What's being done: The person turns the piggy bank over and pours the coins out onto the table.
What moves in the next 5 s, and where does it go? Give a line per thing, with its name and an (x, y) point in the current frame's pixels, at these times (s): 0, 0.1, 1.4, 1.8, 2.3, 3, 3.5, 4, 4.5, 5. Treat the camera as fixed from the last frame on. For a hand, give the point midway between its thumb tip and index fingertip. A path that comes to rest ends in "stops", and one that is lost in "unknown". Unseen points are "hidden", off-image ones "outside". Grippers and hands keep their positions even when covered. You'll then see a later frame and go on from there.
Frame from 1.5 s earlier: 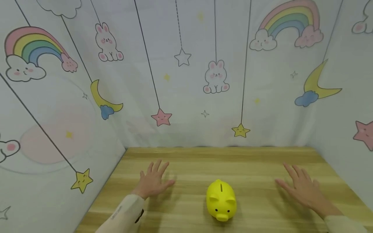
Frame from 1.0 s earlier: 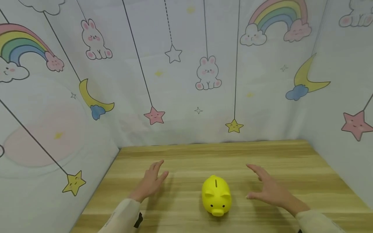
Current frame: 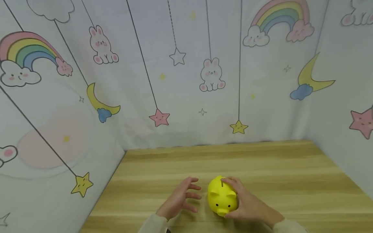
yellow piggy bank: (222, 195) (223, 195) (224, 177) (224, 178) (225, 178) (228, 177) (233, 178) (232, 186) (229, 188) (227, 186)
black round plug: hidden hidden (212, 180) (211, 180) (213, 180) (213, 182) (190, 191) (185, 195) (179, 198) (179, 198)
left hand: (192, 177) (193, 178) (209, 182) (208, 181) (209, 180) (207, 181) (183, 192) (183, 193) (218, 182) (216, 180)
right hand: (218, 194) (218, 193) (227, 171) (226, 172) (227, 172) (230, 170) (235, 171) (233, 176) (230, 178) (233, 184)

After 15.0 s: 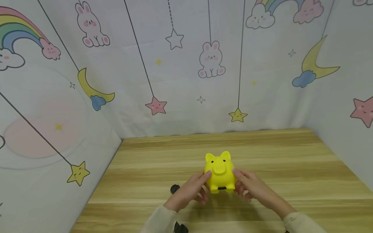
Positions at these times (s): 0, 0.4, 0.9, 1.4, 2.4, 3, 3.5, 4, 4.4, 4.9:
left hand: (209, 173) (205, 166) (204, 167) (204, 164) (205, 174) (204, 165) (205, 165) (205, 166) (206, 167) (206, 171)

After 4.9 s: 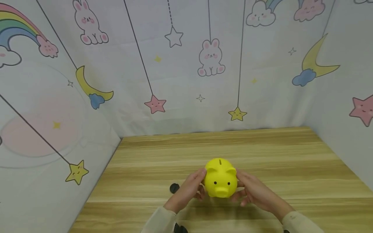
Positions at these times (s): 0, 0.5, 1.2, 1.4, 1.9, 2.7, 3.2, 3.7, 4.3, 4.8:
left hand: (206, 170) (204, 176) (204, 164) (204, 164) (204, 163) (206, 167) (205, 166) (205, 175) (203, 162) (203, 162)

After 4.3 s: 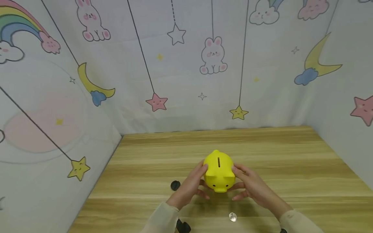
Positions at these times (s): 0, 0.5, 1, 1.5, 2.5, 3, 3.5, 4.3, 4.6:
left hand: (205, 160) (204, 160) (204, 161) (207, 166) (206, 170) (203, 161) (203, 160) (205, 162) (207, 165)

